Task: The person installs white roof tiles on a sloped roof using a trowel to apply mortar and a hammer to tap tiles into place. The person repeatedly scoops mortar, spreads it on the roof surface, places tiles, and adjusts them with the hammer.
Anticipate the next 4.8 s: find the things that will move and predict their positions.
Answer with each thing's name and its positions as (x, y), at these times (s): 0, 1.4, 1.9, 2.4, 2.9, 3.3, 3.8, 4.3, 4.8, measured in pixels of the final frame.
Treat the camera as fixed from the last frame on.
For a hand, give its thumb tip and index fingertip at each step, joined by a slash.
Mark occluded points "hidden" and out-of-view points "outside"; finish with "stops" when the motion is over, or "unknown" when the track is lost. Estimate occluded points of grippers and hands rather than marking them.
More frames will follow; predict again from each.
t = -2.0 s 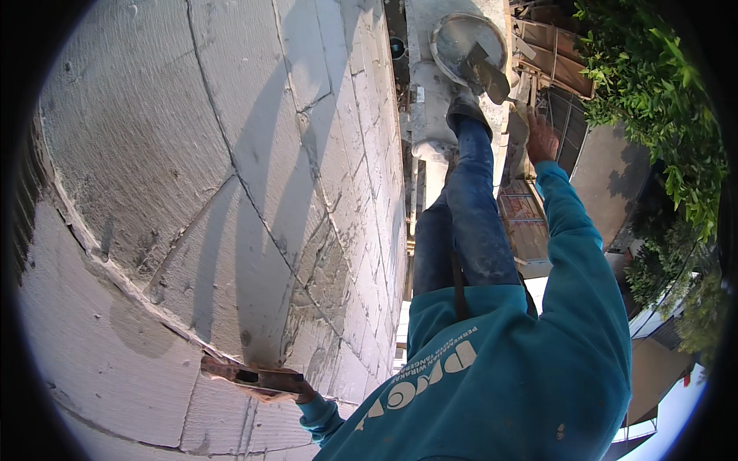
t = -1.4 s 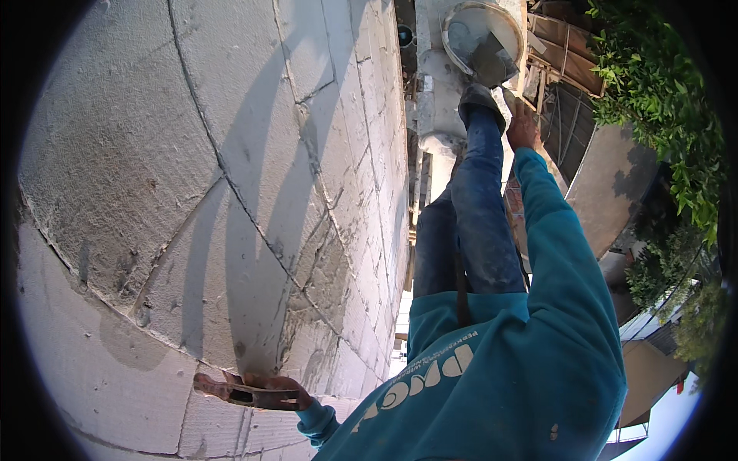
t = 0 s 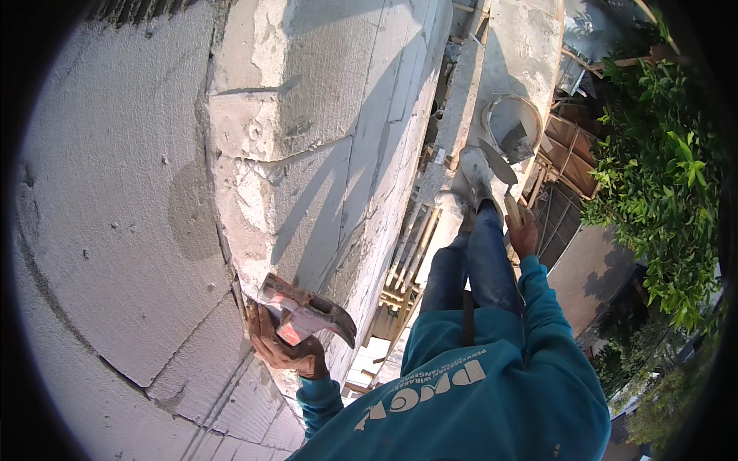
red claw hammer: (295, 325) (302, 298) (302, 291) (302, 291) (305, 291) (310, 295) (319, 292) stops
pointed trowel with wooden handle: (506, 182) outside outside hidden hidden outside hidden hidden hidden
left hand: (294, 315)/(260, 308) (296, 308)/(271, 291) (302, 304)/(269, 284) (300, 304)/(270, 287) (294, 304)/(271, 288) (296, 306)/(276, 286) (305, 300)/(283, 282) stops
right hand: (506, 217)/(518, 209) outside outside outside outside outside unknown

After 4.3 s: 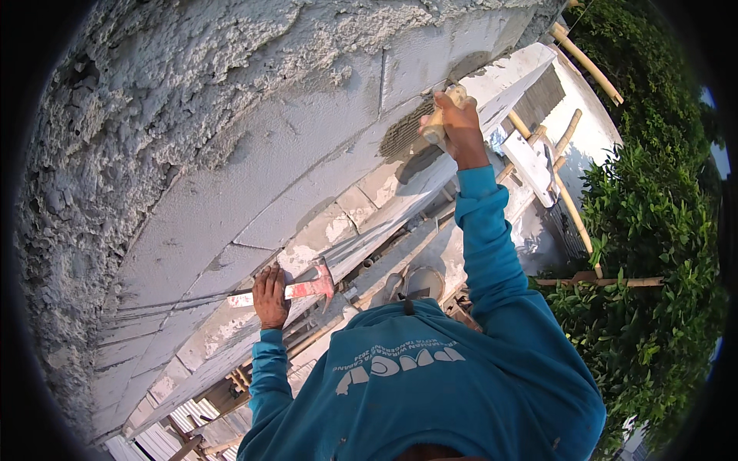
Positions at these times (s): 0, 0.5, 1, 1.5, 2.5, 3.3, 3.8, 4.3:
pointed trowel with wooden handle: (444, 113) (478, 177) (440, 197) (424, 242) (414, 236) (419, 243) (426, 235) (423, 225)
right hand: (440, 93)/(443, 96) (471, 220)/(469, 214) (437, 231)/(447, 223) (439, 271)/(447, 254) (434, 272)/(437, 262) (433, 271)/(439, 256) (433, 263)/(441, 252) (430, 254)/(439, 244)

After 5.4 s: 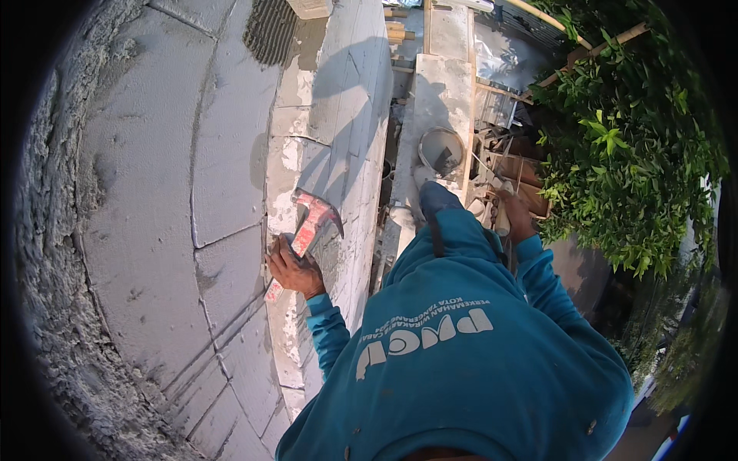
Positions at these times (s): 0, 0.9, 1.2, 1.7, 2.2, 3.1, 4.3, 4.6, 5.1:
red claw hammer: (303, 239) (304, 219) (329, 169) (320, 135) (317, 186) (341, 188) (464, 61) (485, 48) (477, 52)
pointed trowel with wooden handle: (489, 175) (480, 157) (467, 122) (444, 102) outside (387, 50) (496, 65) (507, 55) (494, 54)
left hand: (306, 253)/(283, 235) (302, 233)/(290, 217) (328, 185)/(317, 171) (326, 147)/(316, 141) (325, 196)/(312, 197) (349, 193)/(340, 197) (468, 59)/(466, 65) outside outside
right hand: (495, 189)/(494, 195) (480, 162)/(482, 165) (467, 146)/(470, 146) (451, 122)/(452, 118) (384, 16)/(380, 25) (381, 86)/(386, 87) (473, 86)/(471, 90) (493, 65)/(484, 72) (485, 62)/(479, 68)

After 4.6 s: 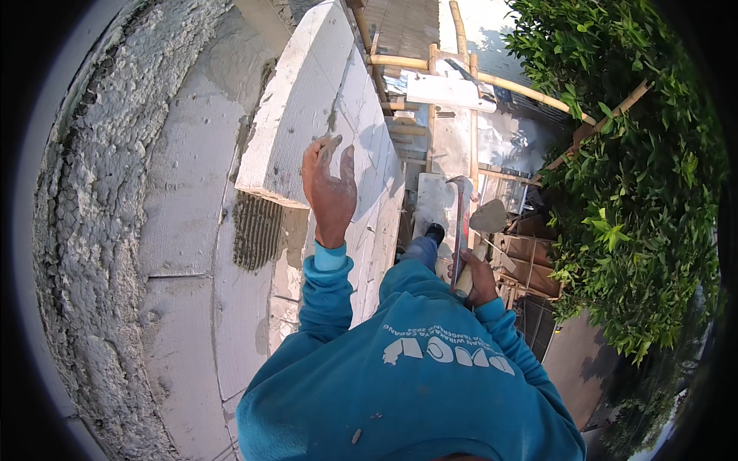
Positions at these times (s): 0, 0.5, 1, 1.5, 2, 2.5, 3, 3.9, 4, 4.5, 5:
red claw hammer: (460, 228) (462, 201) (471, 167) (464, 161) (452, 150) (451, 152) (436, 132) (428, 106) (426, 102) (416, 73) hidden
pointed trowel with wooden handle: (482, 233) (479, 209) (487, 173) (477, 163) (463, 150) (461, 154) (435, 153) (344, 105) (342, 101) (402, 89) (421, 68)
left hand: (351, 156)/(341, 144) (284, 114)/(274, 102) (276, 132)/(270, 114) (275, 122)/(265, 118) (260, 125)/(224, 131) (273, 110)/(231, 117) (269, 136)/(237, 142) (293, 131)/(267, 118) (293, 126)/(268, 115) (292, 117)/(271, 111) (284, 127)/(262, 117)
right hand: (464, 250)/(456, 256) (468, 223)/(462, 229) (478, 181)/(472, 188) (467, 168)/(467, 174) (452, 155)/(453, 158) (448, 161)/(454, 166) (431, 153)/(435, 156) (337, 103)/(342, 108) (335, 103)/(340, 107) (397, 103)/(401, 107) (428, 79)/(430, 81)

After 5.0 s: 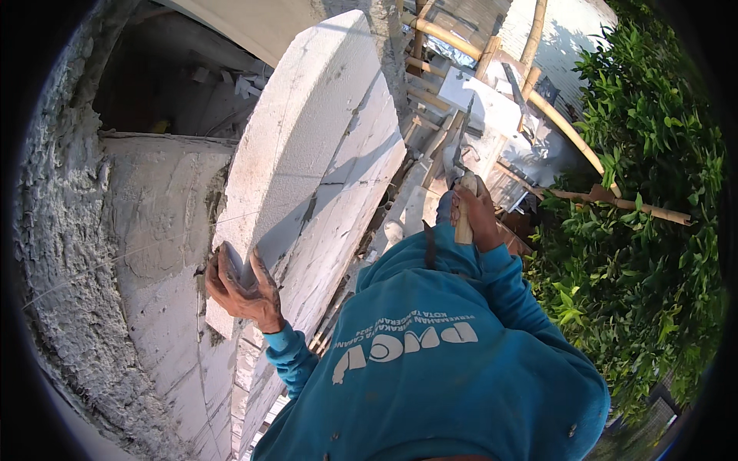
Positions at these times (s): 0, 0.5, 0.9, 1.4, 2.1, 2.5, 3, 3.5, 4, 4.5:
pointed trowel with wooden handle: (458, 159) (453, 82) (412, 72) (350, 79) (355, 75) (364, 70) (378, 52) (430, 75) (423, 69) (418, 93)
left hand: (251, 254)/(224, 248) (257, 283)/(218, 275) (263, 300)/(217, 290) (262, 312)/(218, 290) (268, 312)/(220, 300) (267, 300)/(219, 292) (266, 282)/(220, 292) (267, 266)/(222, 277) (261, 256)/(222, 264) (219, 341)/(216, 349)
right hand: (457, 186)/(458, 184) (477, 99)/(478, 87) (443, 75)/(438, 65) (393, 73)/(377, 60) (395, 70)/(379, 62) (403, 63)/(389, 57) (422, 42)/(408, 35) (439, 84)/(439, 85) (431, 89)/(434, 90) (416, 113)/(421, 114)

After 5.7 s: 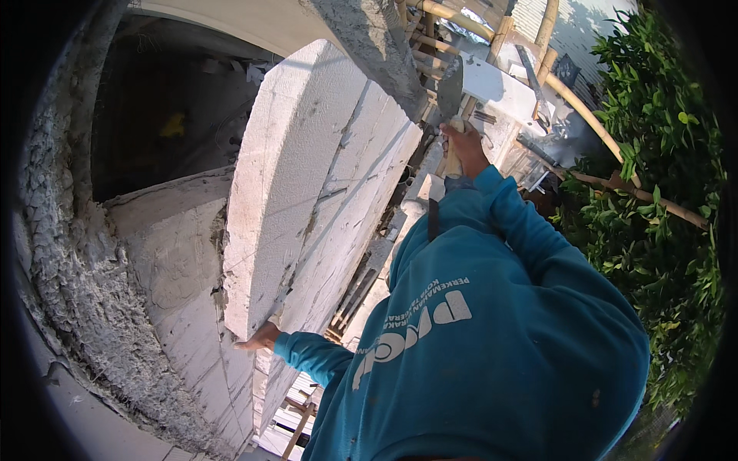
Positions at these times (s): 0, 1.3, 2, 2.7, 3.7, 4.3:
pointed trowel with wooden handle: (450, 104) (479, 130) (407, 180) (394, 268) (405, 286) (405, 286)
left hand: (233, 347)/(234, 325) (258, 340)/(270, 335) (408, 261)/(413, 258) (426, 253)/(423, 261) (406, 248)/(407, 256) (298, 318)/(295, 321)
right hand: (442, 126)/(447, 126) (476, 145)/(480, 149) (426, 178)/(425, 167) (402, 263)/(398, 254) (375, 208)/(367, 204) (328, 297)/(319, 297)

